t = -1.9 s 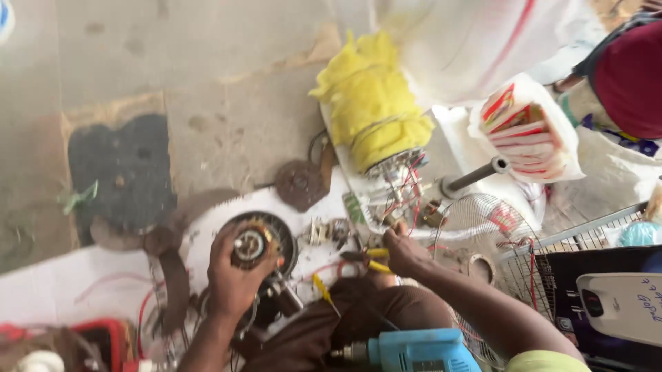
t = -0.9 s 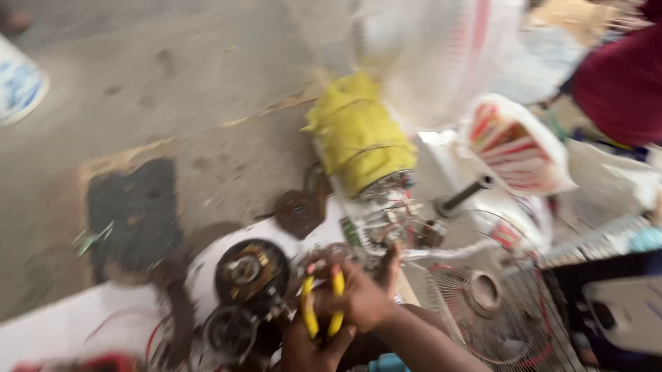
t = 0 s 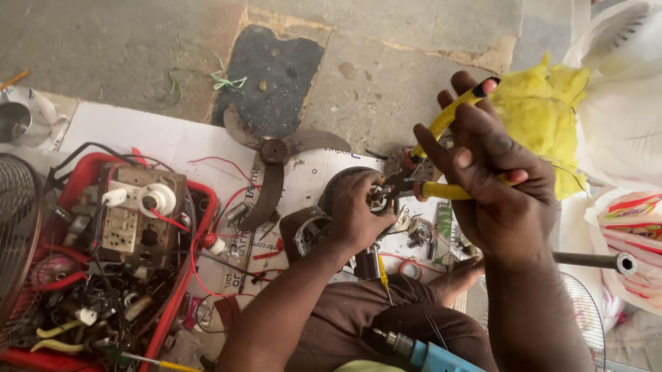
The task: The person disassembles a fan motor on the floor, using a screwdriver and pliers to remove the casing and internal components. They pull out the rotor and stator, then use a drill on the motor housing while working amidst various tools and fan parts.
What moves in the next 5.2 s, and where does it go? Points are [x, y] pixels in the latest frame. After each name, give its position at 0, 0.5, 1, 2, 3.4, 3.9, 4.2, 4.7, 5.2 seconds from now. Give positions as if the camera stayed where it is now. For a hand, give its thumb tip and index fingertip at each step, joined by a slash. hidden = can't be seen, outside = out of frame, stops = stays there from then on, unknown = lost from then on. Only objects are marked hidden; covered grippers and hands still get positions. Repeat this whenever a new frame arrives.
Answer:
yellow-handled cutting pliers: [426, 170] [405, 175] [402, 180] [415, 177] [432, 276] [431, 276] [432, 268] [432, 268] [418, 258]
motor stator with copper windings: [374, 198] [373, 201] [375, 199] [372, 203] [367, 215] [351, 229] [328, 233] [348, 193] [369, 191]
teal rotor with shaft and metal end bracket: [379, 197] [376, 200] [376, 198] [374, 202] [369, 216] [348, 235] [315, 252] [354, 211] [374, 211]
left hand: [394, 211]/[378, 176] [395, 216]/[379, 176] [395, 222]/[379, 176] [390, 228]/[374, 177] [358, 237]/[355, 216] [326, 252]/[338, 211] [293, 267]/[318, 203] [328, 230]/[310, 172] [350, 215]/[332, 161]
right hand: [462, 164]/[471, 116] [416, 162]/[465, 85] [443, 176]/[419, 124] [450, 166]/[471, 80] [449, 273]/[449, 270] [445, 296]/[444, 297] [470, 348]/[462, 338] [461, 295]/[462, 294] [411, 275]/[405, 261]

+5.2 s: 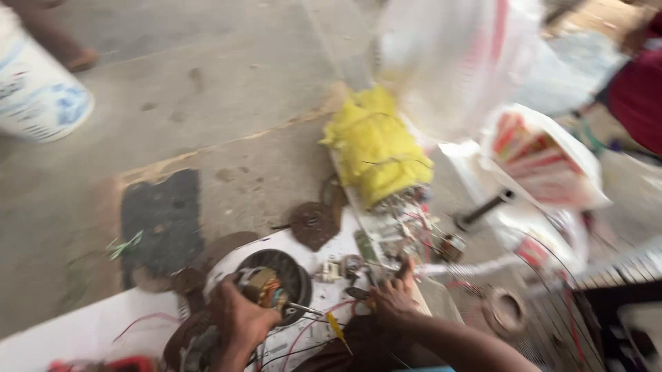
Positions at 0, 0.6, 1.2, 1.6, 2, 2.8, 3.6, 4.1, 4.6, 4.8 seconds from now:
yellow-handled cutting pliers: [369, 298] [376, 301] [354, 350] [354, 342] [356, 339] hidden hidden [363, 353] [359, 355] [355, 357]
motor stator with copper windings: [264, 288] [256, 295] [252, 292] [257, 286] [259, 285] [265, 303] [254, 309] [254, 313] [255, 313] [252, 307]
teal rotor with shaft and metal end bracket: [279, 301] [277, 307] [274, 314] [278, 308] [281, 303] [278, 306] [268, 310] [269, 319] stops
left hand: [272, 313]/[227, 280] [284, 298]/[229, 279] [274, 295]/[229, 280] [281, 289]/[235, 271] [288, 278]/[218, 269] [281, 265]/[220, 279] [244, 273]/[202, 286] [236, 282]/[207, 298] [238, 275]/[206, 295] [274, 291]/[208, 292]
right hand: [378, 315]/[367, 305] [388, 323]/[379, 316] outside/[376, 366] [386, 361]/[383, 366] [370, 367]/[363, 327] unknown

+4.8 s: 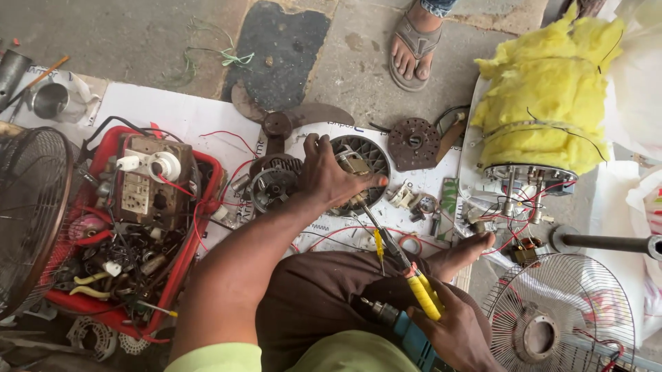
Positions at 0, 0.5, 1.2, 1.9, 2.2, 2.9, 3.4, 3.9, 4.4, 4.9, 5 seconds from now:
yellow-handled cutting pliers: [416, 281] [422, 278] [422, 282] [451, 258] [449, 256] [443, 250] [439, 245] stops
motor stator with copper windings: [352, 176] [351, 172] [350, 171] [322, 179] [318, 173] [342, 181] [357, 185] [353, 188] [349, 192] [344, 195] [342, 205]
teal rotor with shaft and metal end bracket: [359, 199] [359, 195] [357, 194] [333, 180] [321, 173] [342, 175] [354, 176] [350, 175] [346, 175] [341, 175] [342, 182]
left hand: [381, 176]/[322, 137] [369, 169]/[334, 150] [368, 170]/[331, 147] [349, 154]/[345, 156] [313, 134]/[327, 140] [340, 150]/[351, 158] [375, 155]/[344, 146] [360, 163]/[324, 151] [354, 162]/[341, 166] [349, 180]/[318, 147] [344, 193]/[315, 153]
right hand: [410, 313]/[425, 279] [415, 311]/[432, 274] [427, 315]/[423, 309] [451, 275]/[451, 265] [423, 241]/[423, 230] [363, 201]/[366, 186] [350, 187]/[365, 177] [349, 189]/[357, 181] [349, 192]/[360, 184] [340, 201]/[355, 182] [335, 207]/[352, 185]

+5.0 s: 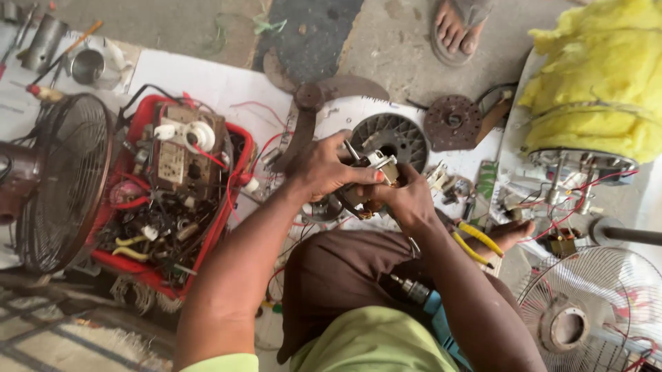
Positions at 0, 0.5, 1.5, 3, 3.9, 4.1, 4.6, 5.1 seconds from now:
motor stator with copper windings: [372, 190] [365, 205] [364, 219] [373, 208] [371, 205] [371, 202] [373, 198] [377, 206]
teal rotor with shaft and metal end bracket: [374, 166] [369, 181] [364, 180] [352, 191] [345, 190] [341, 188] [331, 176] [292, 156]
left hand: [377, 178]/[347, 135] [364, 194]/[334, 146] [359, 193]/[335, 135] [343, 180]/[315, 140] [325, 169]/[299, 142] [320, 164]/[296, 139] [305, 158]/[282, 138] [254, 157]/[252, 158]
right hand: [366, 192]/[384, 170] [365, 211]/[382, 178] [375, 211]/[369, 187] [371, 237]/[392, 190] [369, 235]/[392, 187] [369, 233]/[391, 188] [371, 226]/[397, 184] [386, 233]/[398, 198]

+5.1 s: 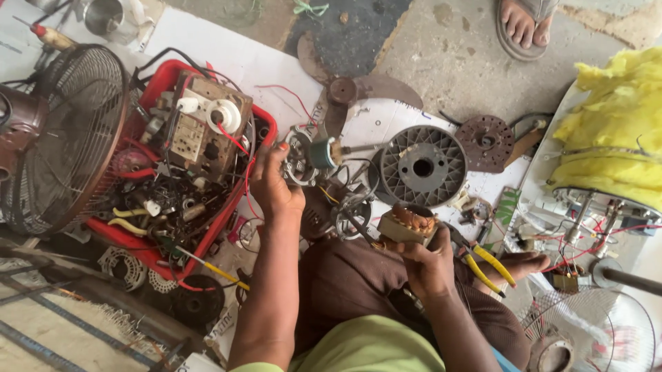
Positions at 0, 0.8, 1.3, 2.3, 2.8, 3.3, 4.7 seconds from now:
teal rotor with shaft and metal end bracket: [322, 154] [361, 180] [375, 198] [414, 196] [406, 203] [409, 199] [401, 187]
left hand: [282, 149]/[278, 149] [327, 167]/[309, 143] [359, 169]/[348, 133] [427, 158]/[392, 130] [425, 158]/[393, 132] [421, 158]/[395, 133] [423, 160]/[399, 153]
right hand: [405, 250]/[422, 214] [411, 211]/[407, 210] [436, 210]/[431, 217] [407, 201]/[405, 210] [419, 196]/[406, 214] [401, 206]/[405, 209] [390, 196]/[393, 195]

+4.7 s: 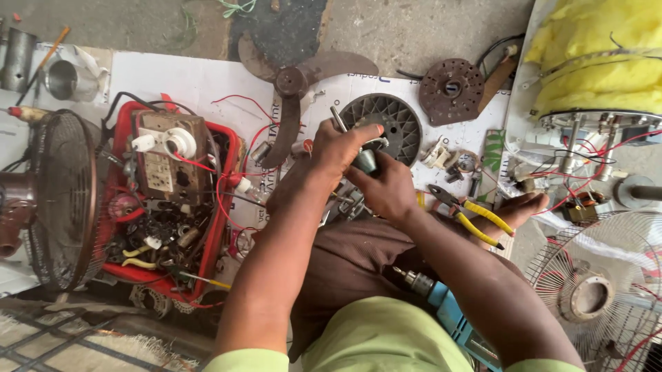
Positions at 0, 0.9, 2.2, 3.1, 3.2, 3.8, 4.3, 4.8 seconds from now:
teal rotor with shaft and metal end bracket: [364, 159] [366, 170] [359, 171] stops
left hand: [374, 127]/[358, 124] [341, 131]/[354, 129] [361, 126]/[354, 122] [360, 126]/[346, 125] [359, 126]/[346, 127] [357, 127]/[348, 128] [360, 130]/[348, 131] [365, 127]/[352, 128]
right hand: [352, 172]/[360, 169] [376, 171]/[369, 170] [362, 177]/[360, 186] [343, 177]/[363, 176] [344, 175]/[357, 176] [346, 185]/[360, 172] [350, 189]/[355, 180] [346, 188]/[359, 166]

